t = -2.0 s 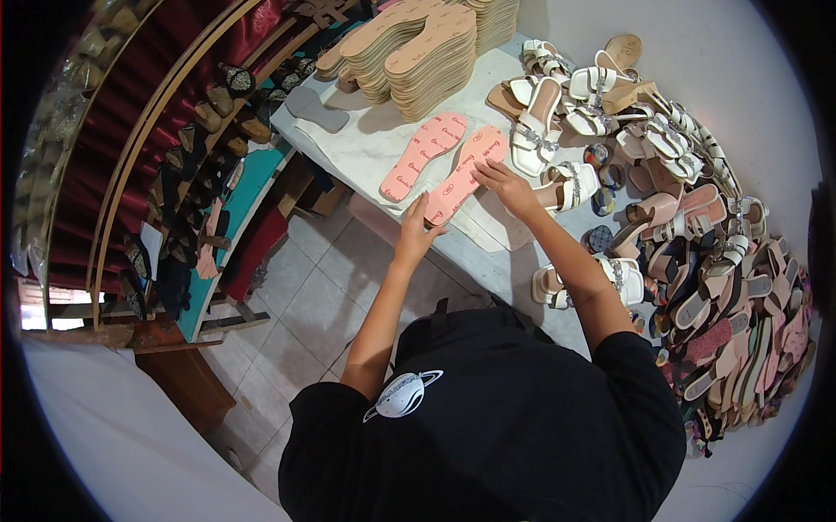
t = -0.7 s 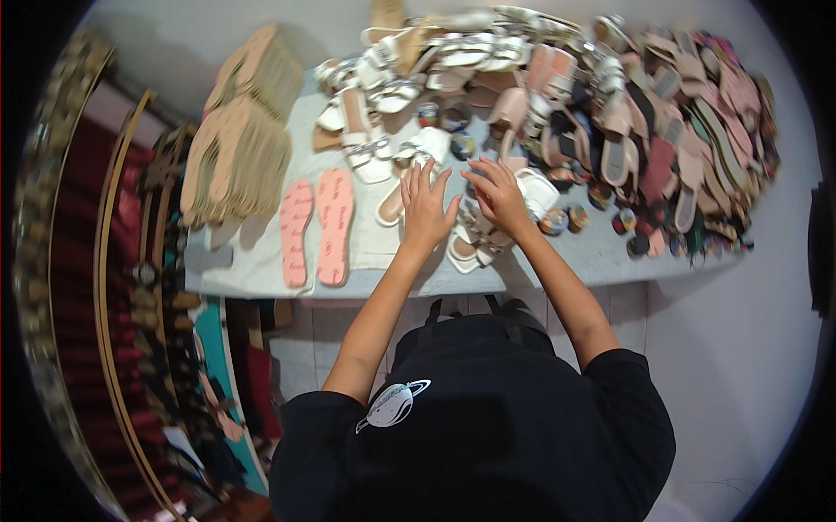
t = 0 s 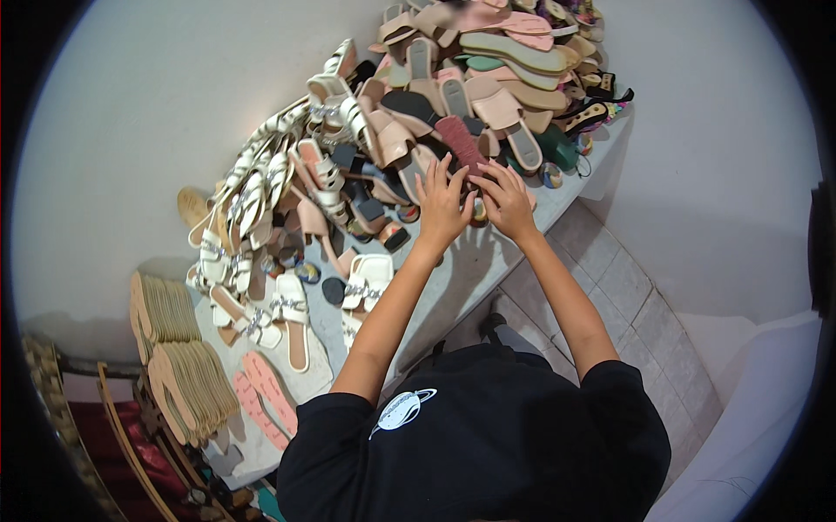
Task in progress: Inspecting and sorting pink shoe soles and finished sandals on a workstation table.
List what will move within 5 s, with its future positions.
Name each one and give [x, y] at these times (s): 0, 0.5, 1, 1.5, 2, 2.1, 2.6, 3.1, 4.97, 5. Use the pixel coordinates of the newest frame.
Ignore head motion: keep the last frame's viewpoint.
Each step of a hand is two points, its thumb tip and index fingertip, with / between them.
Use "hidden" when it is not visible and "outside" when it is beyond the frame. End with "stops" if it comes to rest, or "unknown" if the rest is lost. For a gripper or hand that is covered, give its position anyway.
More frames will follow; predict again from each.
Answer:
pink printed shoe sole: [517, 23] [517, 23] [517, 23] [509, 17] [512, 14] [512, 13] [523, 36] [480, 95] [270, 427] [267, 427]
left hand: [472, 195]/[466, 169] [521, 113]/[517, 86] [513, 58]/[502, 30] [491, 51]/[483, 22] [479, 53]/[468, 15] [476, 49]/[463, 11] [501, 69]/[494, 28] [453, 112]/[455, 110] [282, 432]/[275, 430] [284, 434]/[274, 433]
right hand: [485, 193]/[474, 179] [536, 113]/[527, 96] [528, 49]/[525, 28] [516, 44]/[517, 13] [522, 40]/[528, 6] [524, 40]/[529, 7] [541, 66]/[529, 32] [509, 104]/[492, 58] [277, 390]/[238, 405] [276, 392]/[238, 406]

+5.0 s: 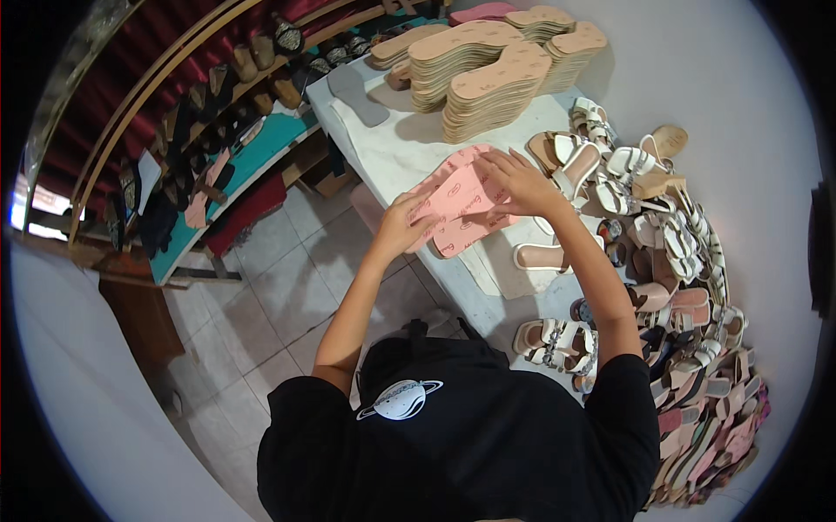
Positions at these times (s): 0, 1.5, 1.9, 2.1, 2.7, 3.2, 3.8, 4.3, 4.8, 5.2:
pink printed shoe sole: [452, 201] [444, 179] [452, 170] stops
pink printed shoe sole: [711, 457] [711, 457] [711, 457] [711, 457] [711, 457] [711, 457] [711, 457] [711, 457] [700, 466] [689, 475]
left hand: [436, 217]/[430, 196] [423, 219]/[404, 191] [436, 218]/[423, 188] [457, 217]/[449, 187] [612, 334]/[630, 317] [653, 439]/[672, 435] [677, 459]/[700, 458] [684, 449]/[708, 445] [692, 445]/[718, 445] [686, 448]/[705, 452]
right hand: [494, 219]/[478, 160] [486, 192]/[467, 146] [485, 189]/[481, 157] [497, 200]/[500, 181] [619, 345]/[633, 338] [646, 444]/[658, 443] [679, 465]/[689, 466] [692, 451]/[703, 459] [678, 476]/[691, 481] [665, 487]/[686, 495]

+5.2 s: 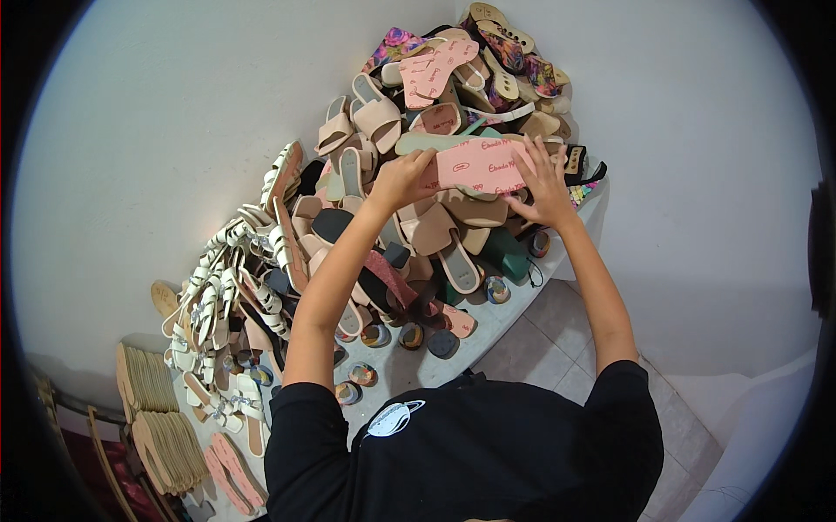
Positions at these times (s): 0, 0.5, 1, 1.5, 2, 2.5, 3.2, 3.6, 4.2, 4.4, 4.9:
pink printed shoe sole: [475, 167] [410, 214] [301, 324] [246, 401] [234, 471] [222, 485] [229, 483] [231, 482] [233, 483] [233, 482] [220, 478]
left hand: [438, 192]/[437, 153] [393, 263]/[367, 226] [296, 342]/[301, 334] [250, 415]/[254, 410] [241, 477]/[241, 472] [240, 497]/[232, 496] [258, 497]/[241, 505] [259, 497]/[240, 506] [260, 496]/[242, 506] [259, 495]/[241, 507] [243, 486]/[223, 489]
right hand: [506, 199]/[513, 152] [422, 237]/[403, 206] [317, 311]/[293, 314] [320, 445]/[297, 461] [243, 443]/[217, 455] [230, 456]/[203, 464] [229, 449]/[210, 458] [233, 449]/[216, 459] [233, 447]/[216, 460] [233, 447]/[216, 460] [225, 448]/[208, 452]

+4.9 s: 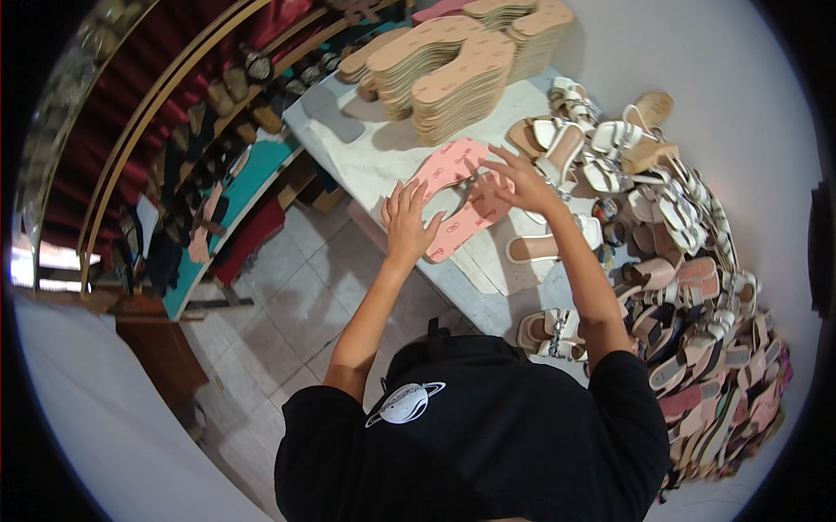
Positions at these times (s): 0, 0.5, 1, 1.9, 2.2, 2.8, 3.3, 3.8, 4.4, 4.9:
pink printed shoe sole: [765, 410] [765, 410] [765, 410] [765, 410] [764, 414] [740, 431] [731, 419] [715, 371] [589, 287] [461, 229]
left hand: [441, 217]/[423, 183] [607, 282]/[623, 258] [676, 411]/[694, 403] [737, 418]/[752, 409] [746, 407]/[762, 395] [714, 417]/[741, 402] [690, 399]/[721, 372] [651, 355]/[681, 324] [521, 300]/[517, 256] [433, 264]/[405, 226]
right hand: [498, 193]/[483, 164] [618, 295]/[632, 271] [668, 424]/[686, 417] [724, 434]/[734, 431] [723, 432]/[733, 428] [732, 442]/[745, 444] [684, 420]/[701, 396] [643, 380]/[659, 356] [601, 290]/[614, 252] [510, 224]/[490, 179]

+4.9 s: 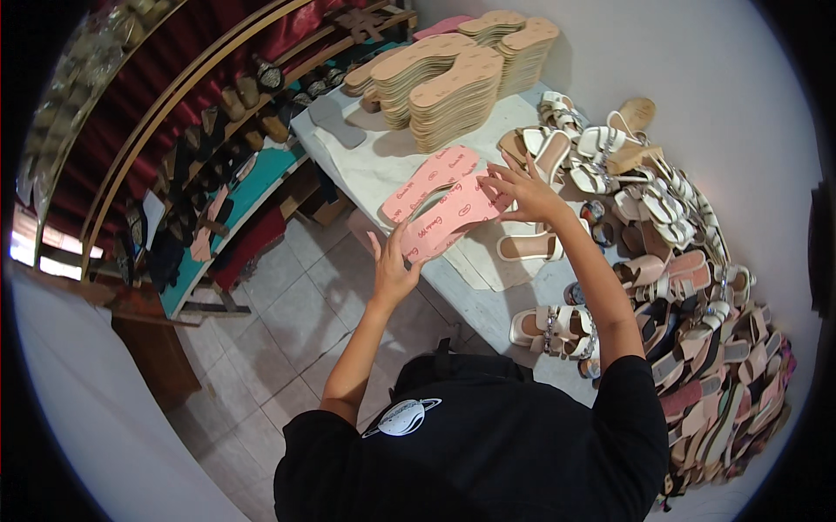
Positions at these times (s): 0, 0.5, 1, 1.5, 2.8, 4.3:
pink printed shoe sole: [452, 217] [425, 181] [427, 181] [427, 180] [446, 187] [446, 187]
left hand: [428, 260]/[401, 221] [409, 222]/[397, 194] [410, 224]/[400, 199] [412, 225]/[402, 201] [664, 356]/[681, 345] [742, 396]/[756, 392]
right hand: [501, 223]/[482, 180] [470, 186]/[458, 164] [469, 186]/[456, 171] [469, 187]/[456, 173] [660, 369]/[676, 356] [743, 403]/[755, 398]

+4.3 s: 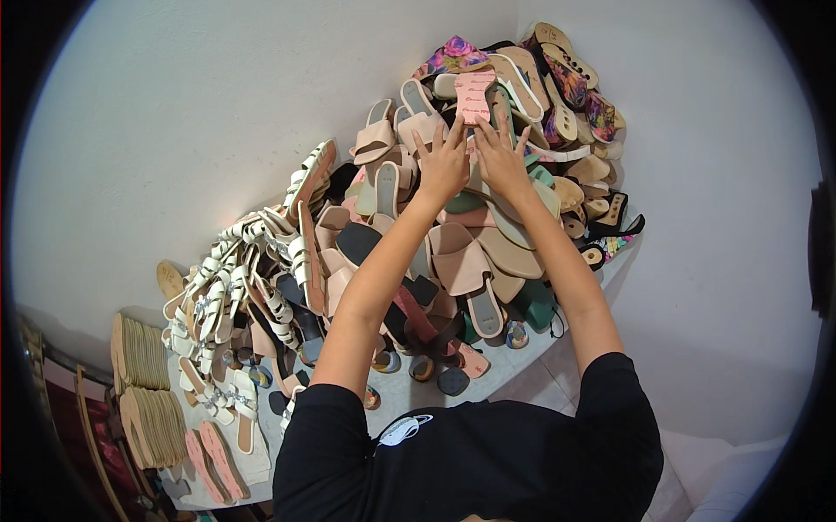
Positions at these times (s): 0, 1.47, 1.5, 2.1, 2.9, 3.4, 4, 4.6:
pink printed shoe sole: [474, 98] [450, 309] [450, 309] [450, 310] [441, 320] [324, 378] [226, 455] [195, 481]
left hand: [466, 158]/[465, 130] [430, 342]/[434, 332] [430, 343]/[433, 333] [411, 324]/[433, 329] [421, 359]/[426, 344] [335, 411]/[336, 392] [260, 475]/[248, 462] [220, 494]/[213, 487]
right hand: [478, 153]/[476, 128] [465, 279]/[471, 239] [462, 282]/[469, 242] [448, 328]/[443, 288] [464, 356]/[459, 338] [354, 404]/[350, 373] [272, 475]/[251, 455] [235, 495]/[213, 476]

